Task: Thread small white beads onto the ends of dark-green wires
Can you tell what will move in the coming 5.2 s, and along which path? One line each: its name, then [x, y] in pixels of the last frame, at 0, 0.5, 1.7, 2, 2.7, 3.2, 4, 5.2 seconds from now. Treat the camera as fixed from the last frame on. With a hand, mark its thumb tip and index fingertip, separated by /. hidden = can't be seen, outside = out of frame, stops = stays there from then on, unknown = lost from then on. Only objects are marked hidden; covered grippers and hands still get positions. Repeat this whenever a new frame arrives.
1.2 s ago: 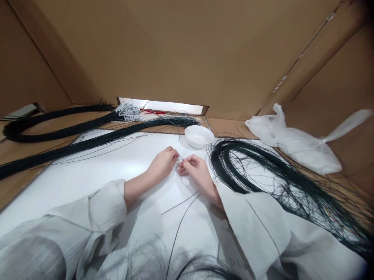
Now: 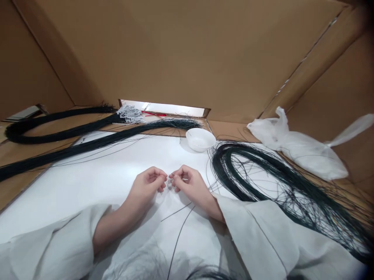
left hand: [166, 177]/[167, 179] [170, 176]/[172, 178] [171, 178]/[173, 182] [171, 178]/[173, 181] [166, 181]/[171, 180] [167, 181]/[169, 183] [166, 179]/[169, 178] [175, 174]/[175, 173]

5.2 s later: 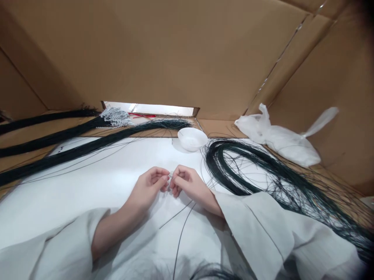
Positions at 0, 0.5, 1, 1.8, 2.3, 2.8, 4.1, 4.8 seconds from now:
left hand: [170, 176]/[170, 175] [169, 176]/[171, 177] [169, 177]/[171, 177] [169, 178]/[172, 179] [164, 178]/[168, 174] [164, 180]/[169, 178] [156, 171]/[160, 170] [154, 173]/[156, 171]
right hand: [173, 180]/[176, 181] [173, 182]/[175, 183] [173, 183]/[174, 184] [172, 182]/[172, 184] [167, 181]/[168, 183] [170, 186]/[171, 183] [174, 183]/[177, 189] [174, 178]/[175, 183]

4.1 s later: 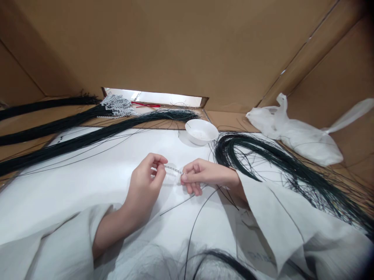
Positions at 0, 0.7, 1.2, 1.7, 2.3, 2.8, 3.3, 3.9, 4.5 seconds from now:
dark-green wire with white beads: [174, 170] [173, 170] [173, 171] [174, 166] [180, 175] [178, 175] [176, 179] [170, 172] [170, 172]
left hand: [163, 167]/[167, 165] [160, 168]/[163, 166] [158, 172]/[162, 170] [161, 170]/[165, 168] [169, 180]/[172, 182] [171, 180]/[170, 177] [168, 180]/[171, 181] [158, 172]/[161, 171] [157, 174]/[159, 177]
right hand: [183, 180]/[185, 186] [183, 175]/[183, 180] [183, 174]/[184, 178] [184, 173]/[185, 177] [189, 179]/[190, 182] [189, 178]/[191, 181] [186, 181]/[187, 186] [180, 177]/[182, 181] [180, 174]/[182, 179]

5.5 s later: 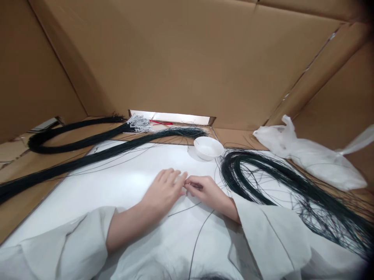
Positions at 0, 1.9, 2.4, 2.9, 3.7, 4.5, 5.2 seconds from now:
pair of thin dark-green wires: [207, 208] [207, 208] [207, 208] [205, 199] [205, 191] [202, 175] [197, 189]
right hand: [186, 186]/[185, 192] [195, 113]/[189, 126] [237, 153]/[225, 167] [237, 160]/[227, 171] [216, 195]/[214, 188] [224, 178]/[222, 182] [200, 191]/[200, 195]

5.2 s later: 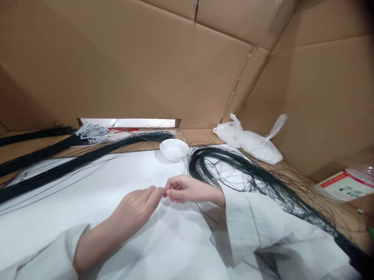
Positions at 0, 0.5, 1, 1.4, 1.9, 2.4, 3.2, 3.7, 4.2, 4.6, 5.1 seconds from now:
pair of thin dark-green wires: [165, 194] [166, 194] [164, 192] [162, 189] [163, 187] [162, 185] [162, 190] [163, 192] [162, 193] [163, 196] [162, 197]
left hand: [155, 199]/[159, 197] [156, 202]/[162, 200] [157, 193]/[161, 193] [156, 189]/[160, 186] [154, 189]/[156, 188] [153, 187]/[154, 186] [156, 188]/[156, 192] [156, 193]/[157, 198] [158, 193]/[159, 199] [160, 196]/[160, 203] [159, 197]/[159, 202]
right hand: [166, 195]/[168, 199] [165, 192]/[166, 196] [167, 194]/[169, 195] [168, 193]/[170, 194] [170, 191]/[170, 191] [170, 189]/[171, 190] [169, 192]/[170, 194] [169, 193]/[170, 194] [168, 195]/[168, 195] [166, 195]/[167, 198] [165, 198]/[166, 201]

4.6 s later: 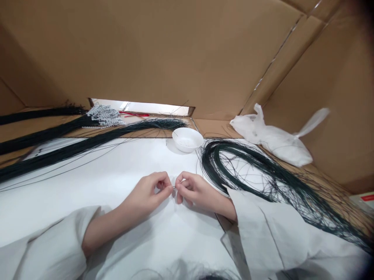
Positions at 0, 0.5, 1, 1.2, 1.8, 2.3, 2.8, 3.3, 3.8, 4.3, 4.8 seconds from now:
left hand: [171, 187]/[170, 194] [170, 188]/[170, 193] [170, 188]/[171, 192] [169, 189]/[170, 192] [169, 186]/[169, 190] [187, 142]/[193, 139] [184, 146]/[189, 145] [186, 138]/[188, 139] [188, 137]/[190, 137] stops

